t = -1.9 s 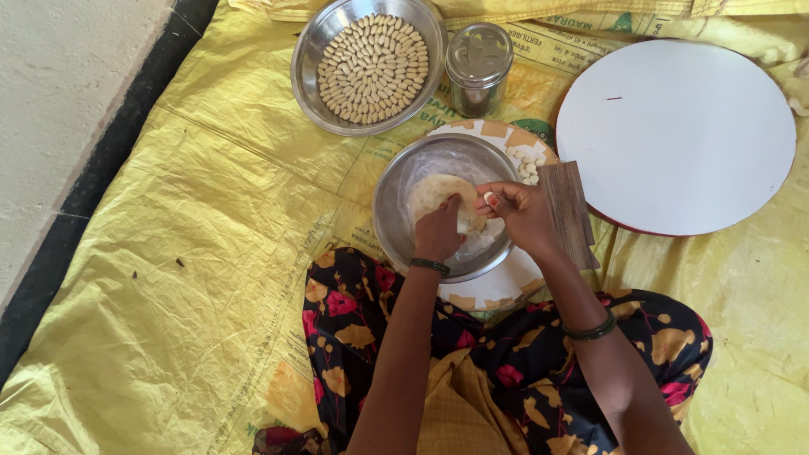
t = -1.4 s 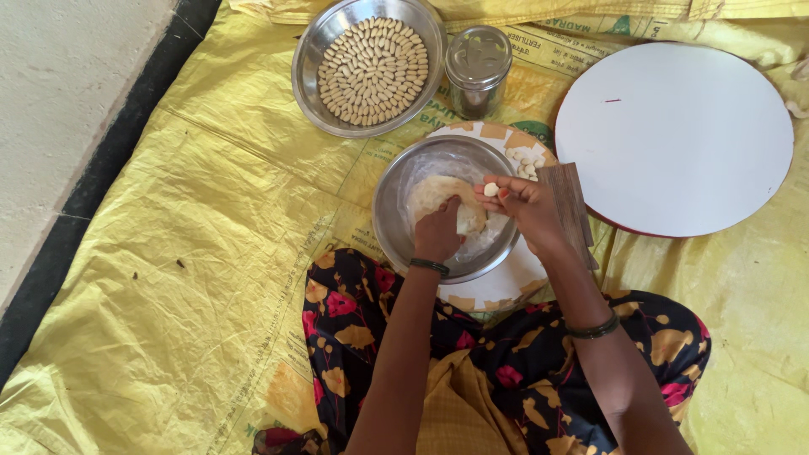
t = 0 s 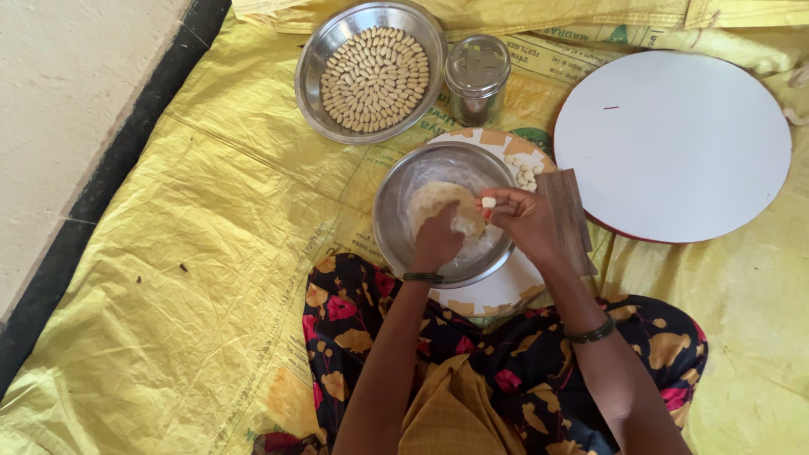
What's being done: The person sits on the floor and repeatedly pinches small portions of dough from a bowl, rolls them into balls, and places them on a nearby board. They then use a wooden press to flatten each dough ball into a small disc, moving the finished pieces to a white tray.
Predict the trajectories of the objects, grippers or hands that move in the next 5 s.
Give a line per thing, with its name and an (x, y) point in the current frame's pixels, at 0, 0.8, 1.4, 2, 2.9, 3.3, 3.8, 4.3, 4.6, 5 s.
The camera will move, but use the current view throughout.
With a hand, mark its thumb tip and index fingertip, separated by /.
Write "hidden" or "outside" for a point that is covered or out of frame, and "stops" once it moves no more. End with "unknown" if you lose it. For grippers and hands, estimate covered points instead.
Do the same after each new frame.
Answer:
small dough ball: (488, 202) (477, 215) (483, 212) (504, 195) (502, 195) (498, 198) (495, 196) (493, 198) (495, 195) (523, 182)
left hand: (460, 234)/(456, 200) (470, 214)/(475, 215) (468, 214)/(475, 219) (447, 226)/(451, 224) (455, 231)/(456, 234) stops
right hand: (488, 212)/(483, 191) (477, 222)/(472, 205) (482, 213)/(480, 207) (502, 194)/(495, 187) (503, 191)/(491, 187) (494, 197)/(489, 191) (500, 196)/(491, 187) (499, 197)/(491, 189) (496, 199)/(489, 185) (524, 184)/(518, 172)

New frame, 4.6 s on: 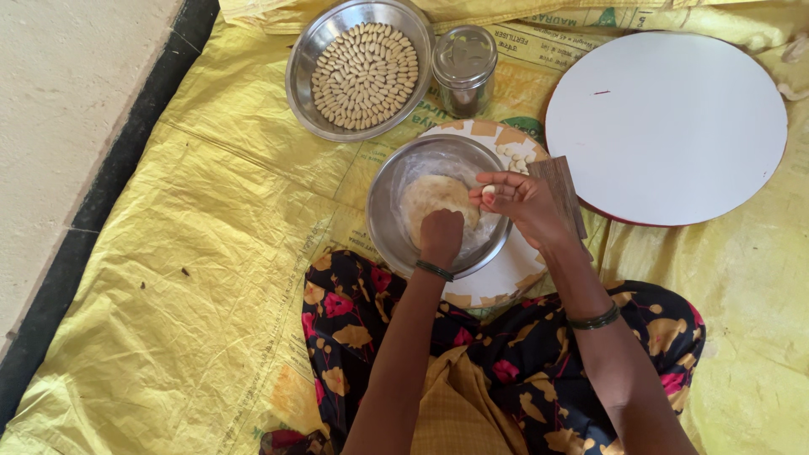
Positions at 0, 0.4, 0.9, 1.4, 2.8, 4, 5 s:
small dough ball: (488, 191) (516, 176) (519, 182) (482, 197) (482, 201) (495, 189) (493, 193)
left hand: (454, 224)/(454, 226) (454, 226)/(455, 229) (452, 231)/(452, 229) (468, 196)/(477, 191) (470, 201)/(474, 210) (449, 233)/(445, 220) (454, 233)/(456, 234)
right hand: (489, 194)/(481, 181) (517, 179)/(510, 167) (524, 178)/(519, 168) (487, 204)/(482, 188) (480, 203)/(480, 197) (493, 187)/(484, 179) (496, 189)/(490, 181)

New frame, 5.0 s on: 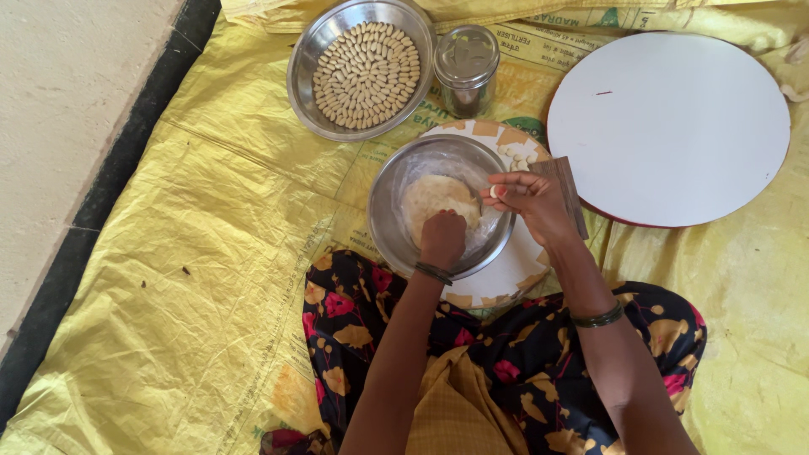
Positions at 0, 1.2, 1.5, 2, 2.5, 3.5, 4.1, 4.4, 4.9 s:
small dough ball: (494, 191) (530, 169) hidden hidden hidden hidden hidden hidden hidden
small dough ball: hidden hidden hidden hidden hidden hidden (475, 200) (484, 196) (491, 188)
left hand: (455, 231)/(457, 232) (454, 235)/(456, 231) (460, 238)/(455, 223) (459, 238)/(451, 210) (466, 234)/(465, 212) (470, 229)/(467, 219) (479, 231)/(464, 214) stops
right hand: (497, 187)/(491, 179) (537, 167)/(536, 161) (533, 164)/(529, 157) (477, 227)/(475, 224) (474, 232)/(476, 224) (474, 221)/(474, 217) (480, 202)/(474, 192) (487, 199)/(483, 187) (491, 194)/(485, 179)

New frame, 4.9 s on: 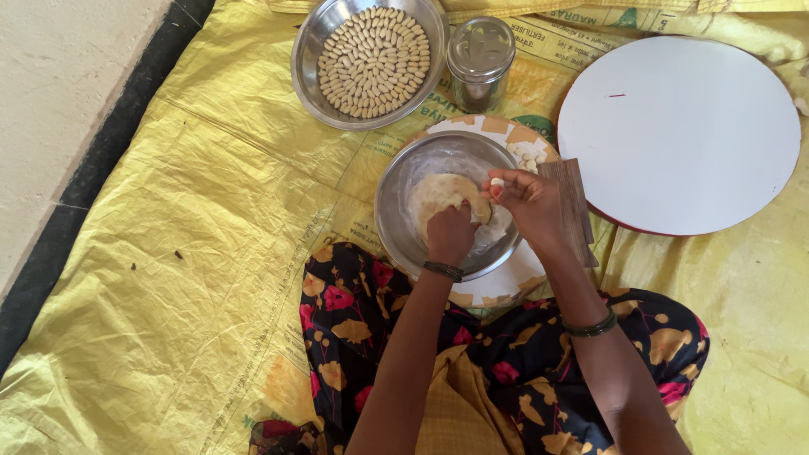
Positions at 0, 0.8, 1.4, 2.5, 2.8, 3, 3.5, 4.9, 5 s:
small dough ball: (497, 183) hidden hidden (486, 196) (482, 188) (483, 194) (488, 192) (477, 202) (479, 202)
left hand: (480, 225)/(465, 203) (473, 227)/(461, 208) (470, 226)/(467, 220) (470, 226)/(467, 219) (470, 226)/(468, 219) (470, 228)/(468, 220) (472, 223)/(461, 202) (465, 200)/(472, 204) (465, 201)/(473, 207)
right hand: (497, 189)/(492, 173) (407, 303)/(395, 308) (405, 333)/(393, 339) (485, 198)/(478, 185) (490, 197)/(481, 181) (488, 197)/(481, 184) (487, 198)/(481, 185) (476, 205)/(477, 196) (478, 204)/(479, 197)

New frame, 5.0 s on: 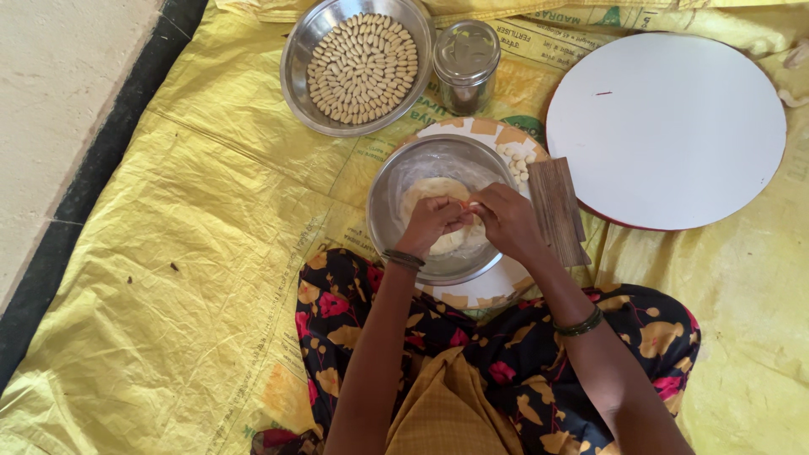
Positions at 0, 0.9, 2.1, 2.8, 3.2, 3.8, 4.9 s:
small dough ball: (473, 205) (484, 191) (491, 190) (488, 188) (490, 192) (531, 166) (532, 162)
left hand: (460, 204)/(468, 210) (447, 224)/(448, 220) (453, 234)/(455, 226) (453, 231)/(452, 209) (452, 232)/(451, 210) (453, 232)/(451, 210) (468, 234)/(452, 206)
right hand: (472, 207)/(473, 201) (490, 192)/(481, 181) (493, 188)/(486, 185) (496, 188)/(485, 178) (495, 191)/(487, 183) (531, 170)/(526, 159) (537, 166)/(531, 157)

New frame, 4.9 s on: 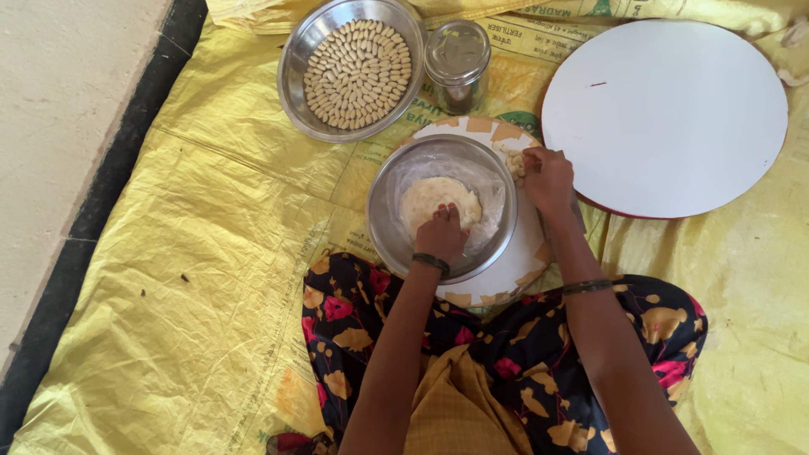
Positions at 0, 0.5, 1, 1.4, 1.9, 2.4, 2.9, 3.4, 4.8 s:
steel mixing bowl: (442, 209) (416, 202) (412, 203) (398, 192) (424, 209) (439, 214) stops
large dough lump: (440, 207) (417, 201) (413, 202) (402, 189) (424, 206) (436, 209) stops
left hand: (466, 232)/(450, 204) (435, 226)/(428, 198) (439, 214)/(434, 198) (429, 217)/(418, 200) (451, 239)/(432, 222) (461, 240)/(447, 223) (458, 235)/(451, 228) (462, 235)/(454, 226) (474, 231)/(458, 229)
right hand: (530, 160)/(524, 152) (474, 201)/(479, 196) (466, 217)/(464, 210) (470, 191)/(469, 179) (466, 210)/(458, 208) (466, 229)/(470, 225) (462, 233)/(466, 225) (472, 231)/(471, 228) (473, 196)/(466, 191)

